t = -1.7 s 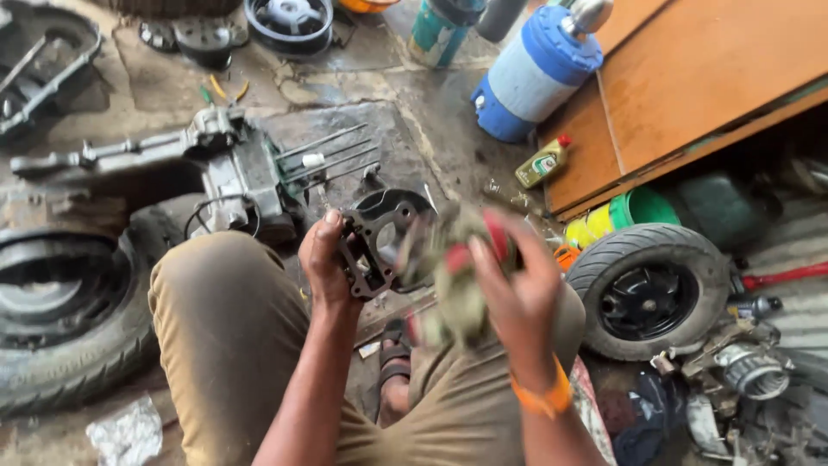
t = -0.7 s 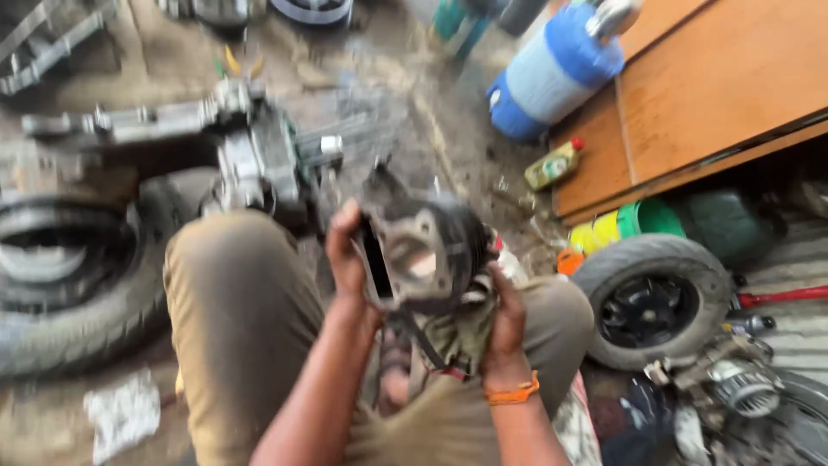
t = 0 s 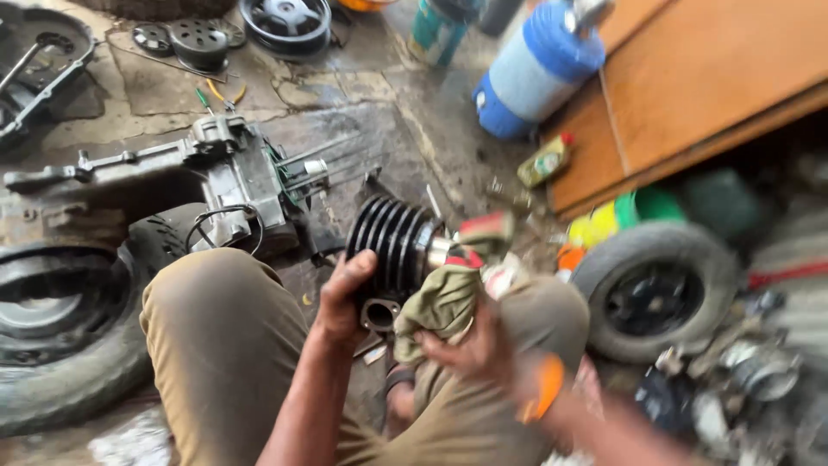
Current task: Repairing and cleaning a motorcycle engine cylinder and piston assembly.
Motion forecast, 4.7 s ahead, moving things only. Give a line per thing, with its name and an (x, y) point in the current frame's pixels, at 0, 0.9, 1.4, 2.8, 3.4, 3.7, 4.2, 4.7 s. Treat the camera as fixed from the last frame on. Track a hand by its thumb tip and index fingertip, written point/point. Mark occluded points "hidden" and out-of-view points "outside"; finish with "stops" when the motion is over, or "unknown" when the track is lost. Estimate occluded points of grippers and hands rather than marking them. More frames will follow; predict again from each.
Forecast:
black finned engine cylinder block: (395, 256) (422, 272) (429, 277) (388, 250) (422, 287) (445, 302) (449, 239) (372, 146)
olive and red cloth rag: (446, 291) (440, 337) (504, 253) (598, 299) hidden hidden hidden hidden
left hand: (378, 262)/(400, 245) (412, 316)/(404, 210) (364, 259)/(403, 238) (330, 262)/(397, 227) (324, 253)/(432, 241) (349, 259)/(448, 262) (378, 231)/(393, 202) (320, 106)/(365, 124)
right hand: (445, 285)/(461, 243) (456, 289)/(472, 267) (522, 262)/(496, 245) (579, 226)/(541, 203) (572, 384)/(578, 410) (590, 384)/(593, 394) (499, 234)/(467, 223) (401, 66)/(380, 64)

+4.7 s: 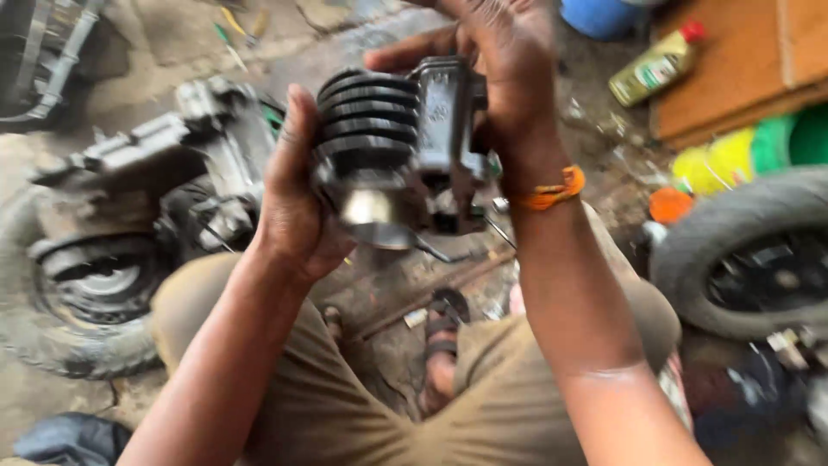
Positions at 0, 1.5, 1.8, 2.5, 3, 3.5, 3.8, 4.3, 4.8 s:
black finned engine cylinder block: (399, 149) (341, 99) (331, 110) (322, 99) (322, 95) (318, 121) (346, 76) (332, 82) (313, 99)
small red bottle cap: hidden (466, 148) (413, 166) (356, 165) (377, 166) (433, 187) (436, 191) (446, 205) (446, 205)
left hand: (300, 90)/(388, 100) (265, 79)/(316, 76) (260, 90)/(295, 93) (242, 81)/(294, 82) (243, 79)/(295, 93) (210, 92)/(267, 83) (241, 47)/(305, 42) (222, 58)/(298, 44) (204, 81)/(282, 51)
right hand: outside (451, 169)/(477, 126) (403, 194)/(435, 140) (353, 180)/(377, 137) (365, 187)/(397, 144) (426, 195)/(445, 178) (434, 193)/(447, 177) (368, 212)/(386, 204) (376, 233)/(360, 226)

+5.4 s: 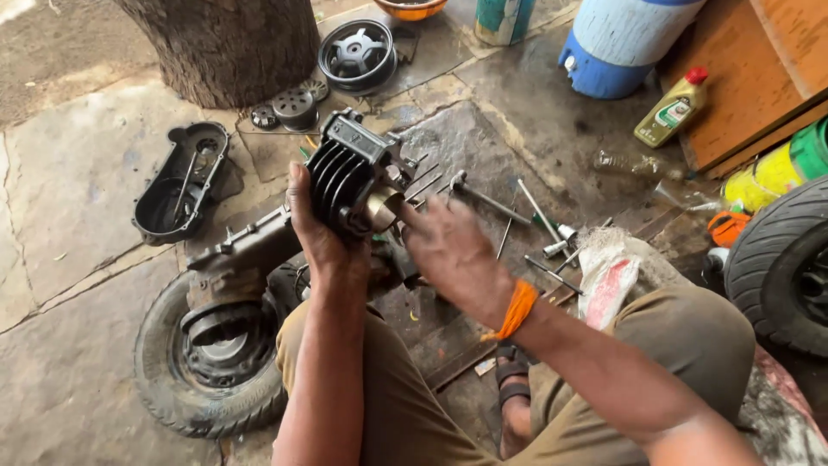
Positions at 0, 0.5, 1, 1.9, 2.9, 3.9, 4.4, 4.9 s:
black finned engine cylinder block: (356, 175) (361, 181) (352, 180) (370, 206) (452, 190) (487, 190) (474, 187) (473, 194)
left hand: (293, 178)/(333, 163) (298, 181)/(336, 162) (289, 179)/(326, 157) (338, 194)/(317, 187) (467, 246)/(489, 207) (407, 281)/(410, 280) (426, 268)/(424, 261) (417, 238)/(420, 227)
right hand: (388, 317)/(382, 307) (393, 290)/(387, 283) (461, 182)/(442, 196) (499, 175)/(475, 150) (481, 176)/(440, 192) (517, 161)/(485, 161) (488, 155)/(470, 162) (478, 165)/(458, 172)

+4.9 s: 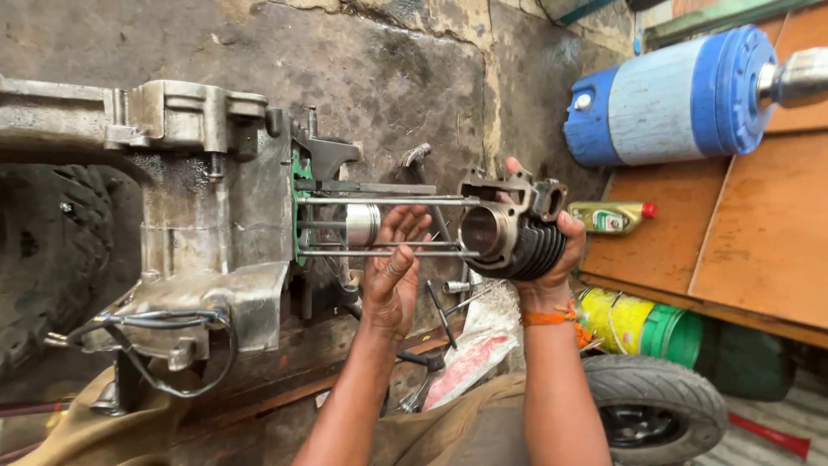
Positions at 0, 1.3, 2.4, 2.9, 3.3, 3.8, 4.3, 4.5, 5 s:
black finned engine cylinder block: (514, 228) (500, 226) (492, 224) (491, 224) (495, 226) (492, 226) (485, 221) (490, 220) (492, 217)
left hand: (411, 253)/(405, 204) (404, 268)/(406, 209) (402, 265)/(403, 208) (401, 262)/(402, 209) (403, 262)/(401, 209) (404, 262)/(402, 209) (419, 253)/(418, 218) (423, 252)/(421, 218) (432, 252)/(430, 224)
right hand: (566, 215)/(509, 168) (547, 201)/(481, 161) (531, 206)/(493, 158) (528, 213)/(492, 158) (532, 210)/(496, 162) (533, 201)/(493, 165) (527, 199)/(487, 157) (531, 199)/(488, 160) (541, 189)/(502, 177)

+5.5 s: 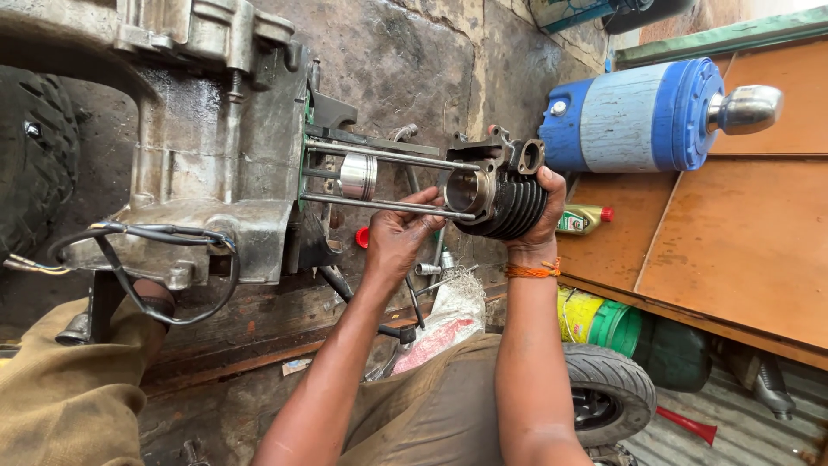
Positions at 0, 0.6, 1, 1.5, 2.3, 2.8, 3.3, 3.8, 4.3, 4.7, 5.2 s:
black finned engine cylinder block: (497, 188) (494, 185) (496, 185) (495, 185) (500, 183) (502, 187) (502, 182) (501, 182) (510, 186) (514, 192) (511, 193)
left hand: (444, 219)/(438, 191) (442, 216)/(440, 193) (442, 217)/(440, 195) (463, 219)/(432, 192) (461, 215)/(429, 196) (463, 219)/(436, 196) (464, 219)/(440, 199) (464, 210)/(435, 195) (467, 210)/(452, 187) (441, 219)/(430, 157) (433, 182)/(436, 164)
right hand: (547, 165)/(501, 138) (546, 161)/(504, 133) (542, 180)/(508, 133) (543, 183)/(503, 131) (547, 178)/(510, 126) (545, 190)/(519, 123) (551, 170)/(512, 121) (552, 172)/(517, 128) (556, 173)/(525, 122) (563, 183)/(527, 130) (555, 190)/(526, 136)

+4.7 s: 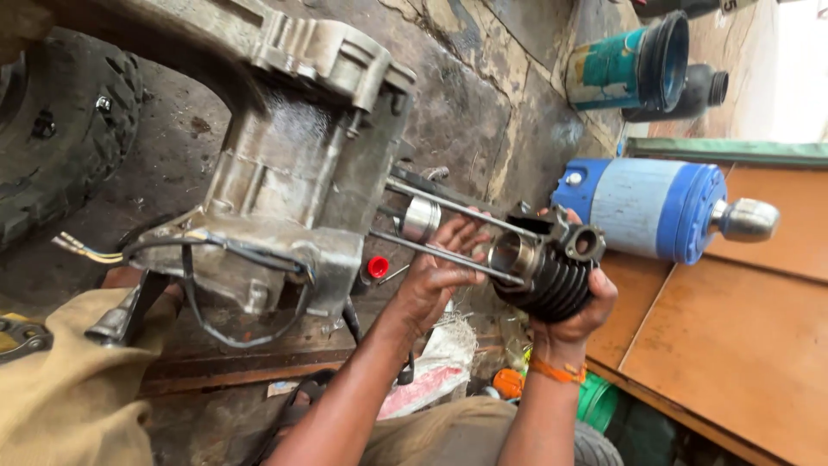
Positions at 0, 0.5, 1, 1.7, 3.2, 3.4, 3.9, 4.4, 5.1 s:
black finned engine cylinder block: (549, 265) (544, 265) (543, 266) (533, 258) (540, 245) (547, 234) (548, 229) stops
left hand: (473, 275)/(468, 211) (471, 237)/(473, 219) (477, 244)/(485, 226) (475, 246)/(492, 235) (572, 321)/(558, 312) (541, 209)/(546, 208) (512, 192)/(511, 192) (506, 186)/(508, 195) (505, 193)/(518, 189)
right hand: (602, 270)/(569, 209) (593, 275)/(564, 212) (592, 273)/(560, 211) (577, 258)/(535, 208) (596, 247)/(555, 186) (599, 235)/(559, 178) (593, 230)/(565, 172) (601, 229)/(568, 169) (598, 225)/(568, 169)

